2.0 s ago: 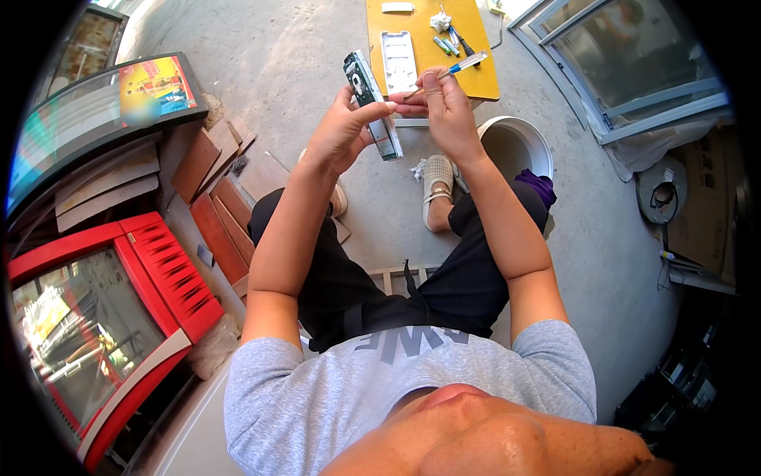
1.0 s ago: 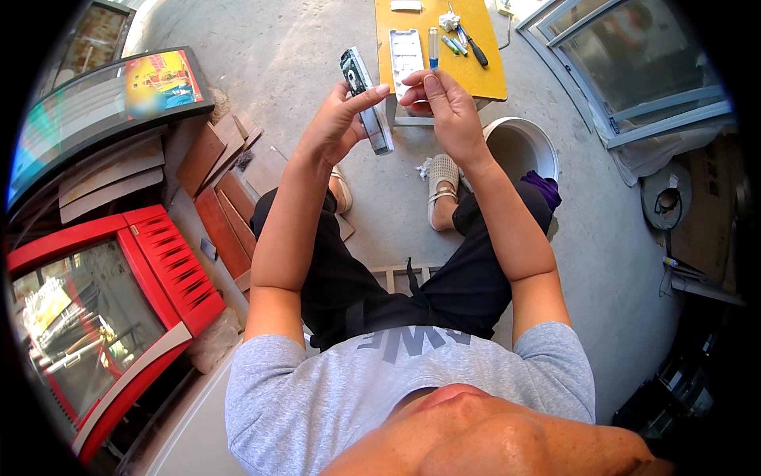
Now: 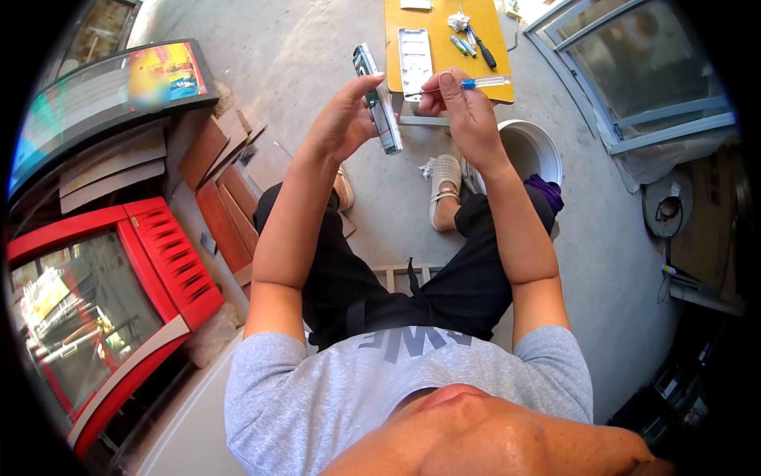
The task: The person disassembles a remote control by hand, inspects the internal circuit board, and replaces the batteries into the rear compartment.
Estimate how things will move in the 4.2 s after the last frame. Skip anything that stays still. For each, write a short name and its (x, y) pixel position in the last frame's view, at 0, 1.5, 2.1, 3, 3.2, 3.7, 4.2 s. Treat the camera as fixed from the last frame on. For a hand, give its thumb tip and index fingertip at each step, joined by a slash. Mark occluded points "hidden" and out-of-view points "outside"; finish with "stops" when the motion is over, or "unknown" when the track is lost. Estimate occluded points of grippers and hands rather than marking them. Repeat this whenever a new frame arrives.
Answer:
small screwdriver with clear and blue handle: (461, 84) (432, 99) (439, 82) (424, 95) (436, 88) stops
left hand: (381, 73)/(385, 79) (388, 83)/(387, 88) (393, 86)/(393, 89) (383, 80)/(379, 85) stops
right hand: (439, 78)/(425, 90) (410, 104)/(405, 98) (412, 101)/(406, 99) (410, 111)/(403, 105) (411, 103)/(407, 95) stops

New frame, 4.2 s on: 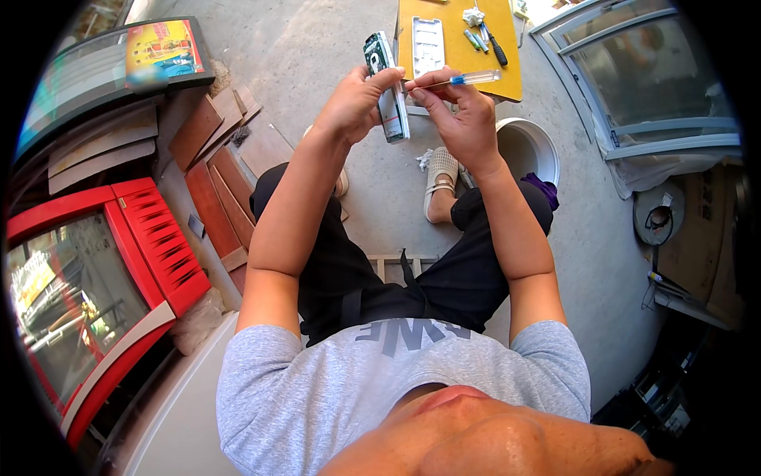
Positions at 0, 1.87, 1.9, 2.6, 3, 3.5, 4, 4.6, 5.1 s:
opened remote control with green circuit board: (386, 87) (375, 81) (376, 81) (357, 70) (365, 71) (382, 83) (363, 72) (363, 76) (358, 71)
small screwdriver with clear and blue handle: (452, 81) (436, 125) (436, 125) (462, 111) (446, 118) (437, 128) (448, 115) (453, 117) (452, 110)
left hand: (399, 67)/(393, 71) (389, 63)/(379, 62) (390, 63)/(380, 63) (365, 48)/(358, 53) (380, 54)/(367, 56) (388, 63)/(384, 65) (376, 55)/(361, 54) (374, 57)/(364, 58) (376, 57)/(351, 52)
right hand: (419, 93)/(420, 82) (411, 108)/(412, 97) (412, 107)/(411, 96) (429, 108)/(426, 100) (417, 108)/(414, 100) (416, 102)/(416, 95) (413, 103)/(415, 97) (422, 94)/(427, 90) (415, 102)/(420, 100)

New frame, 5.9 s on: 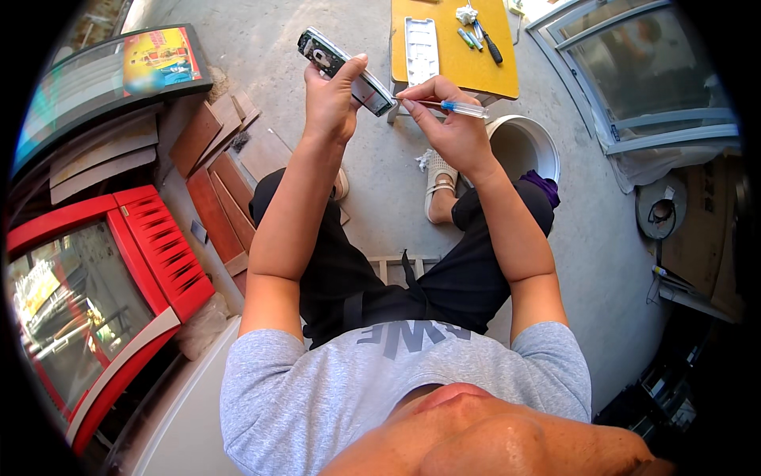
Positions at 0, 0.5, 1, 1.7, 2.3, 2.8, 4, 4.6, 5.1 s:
opened remote control with green circuit board: (346, 71) (355, 75) (362, 78) (361, 81) (365, 78) (362, 76) (377, 85) (382, 88) (388, 99)
small screwdriver with clear and blue handle: (442, 105) (452, 97) (439, 107) (453, 107) (437, 110) (446, 98) (437, 108) (457, 97) (521, 41)
left hand: (364, 58)/(333, 54) (370, 61)/(346, 56) (378, 65)/(355, 60) (375, 60)/(365, 63) (384, 67)/(357, 60) (383, 66)/(351, 55) (388, 69)/(376, 68) (384, 66)/(384, 73) (341, 55)/(400, 68)
right hand: (408, 104)/(410, 100) (415, 99)/(418, 95) (409, 105)/(412, 98) (412, 98)/(417, 92) (408, 102)/(411, 96) (413, 103)/(420, 98) (410, 101)/(411, 94) (421, 87)/(426, 83) (495, 66)/(494, 60)

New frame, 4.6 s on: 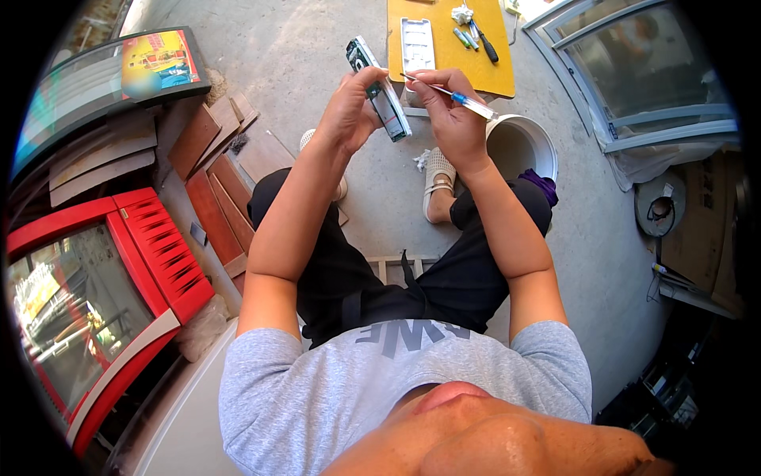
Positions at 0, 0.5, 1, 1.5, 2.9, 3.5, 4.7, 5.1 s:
opened remote control with green circuit board: (378, 88) (383, 98) (392, 117) (387, 112) (424, 98) (526, 69) (508, 66) (461, 76)
small screwdriver with clear and blue handle: (453, 95) (517, 41) (515, 67) (469, 65) (461, 59) stops
left hand: (380, 66)/(380, 74) (337, 55)/(396, 68) (337, 72)/(402, 86) (331, 64)/(397, 84) (320, 49)/(380, 54) (274, 90)/(332, 149) (254, 67)/(371, 30) (367, 94)/(357, 69)
right hand: (416, 87)/(422, 82) (490, 65)/(490, 59) (516, 87)/(520, 92) (484, 83)/(489, 84) (464, 69)/(406, 68) (556, 65)/(517, 34) (542, 61)/(497, 34) (497, 56)/(448, 38)

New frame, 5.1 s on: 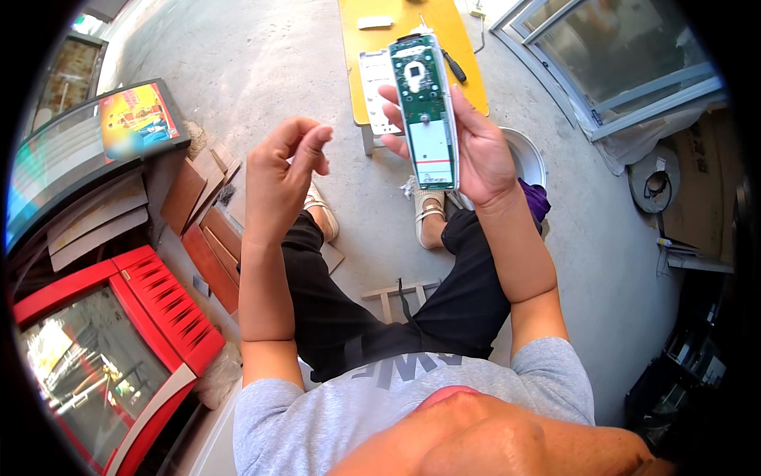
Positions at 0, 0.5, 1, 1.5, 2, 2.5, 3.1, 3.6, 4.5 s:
opened remote control with green circuit board: (426, 113) (400, 153) (377, 168) (379, 139) (377, 140) (379, 128) (380, 132) (378, 131) (369, 128)
left hand: (331, 149)/(318, 121) (341, 124)/(313, 156) (299, 109)/(298, 91) (265, 102)/(281, 115) (249, 104)/(303, 82) (295, 104)/(295, 104) (326, 111)/(306, 94) (399, 161)/(363, 112) (397, 152)/(359, 114)
right hand: (462, 84)/(406, 72) (447, 105)/(391, 75) (409, 177)/(362, 100) (398, 128)/(376, 98) (395, 127)/(374, 98) (397, 120)/(376, 95) (395, 121)/(379, 95) (392, 122)/(378, 98) (391, 130)/(387, 114)

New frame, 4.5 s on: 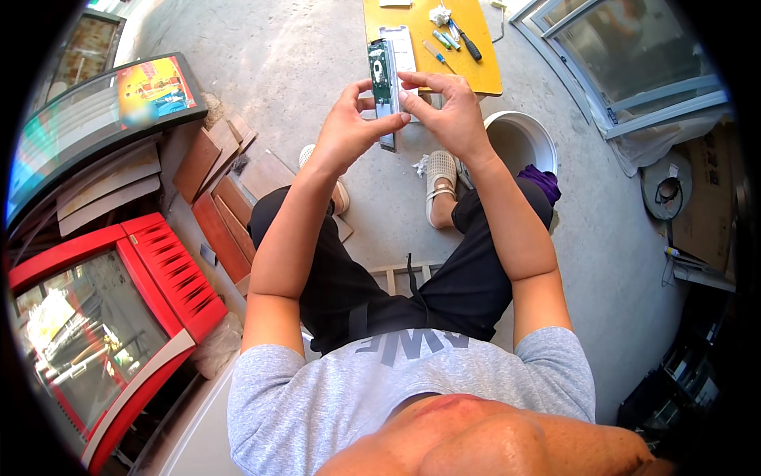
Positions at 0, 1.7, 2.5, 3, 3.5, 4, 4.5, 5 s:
opened remote control with green circuit board: (385, 95) (397, 107) (397, 110) (404, 115) (400, 112) (396, 106) (396, 107) (390, 101)
left hand: (411, 117)/(376, 84) (419, 133)/(386, 95) (415, 138)/(382, 99) (423, 144)/(390, 103) (419, 140)/(386, 99) (406, 136)/(378, 95) (421, 135)/(385, 97) (416, 125)/(379, 93)
right hand: (406, 96)/(403, 83) (457, 56)/(431, 66) (416, 84)/(414, 82) (448, 60)/(437, 72) (420, 77)/(417, 65) (423, 77)/(421, 73) (456, 57)/(437, 61) (493, 46)/(442, 37)

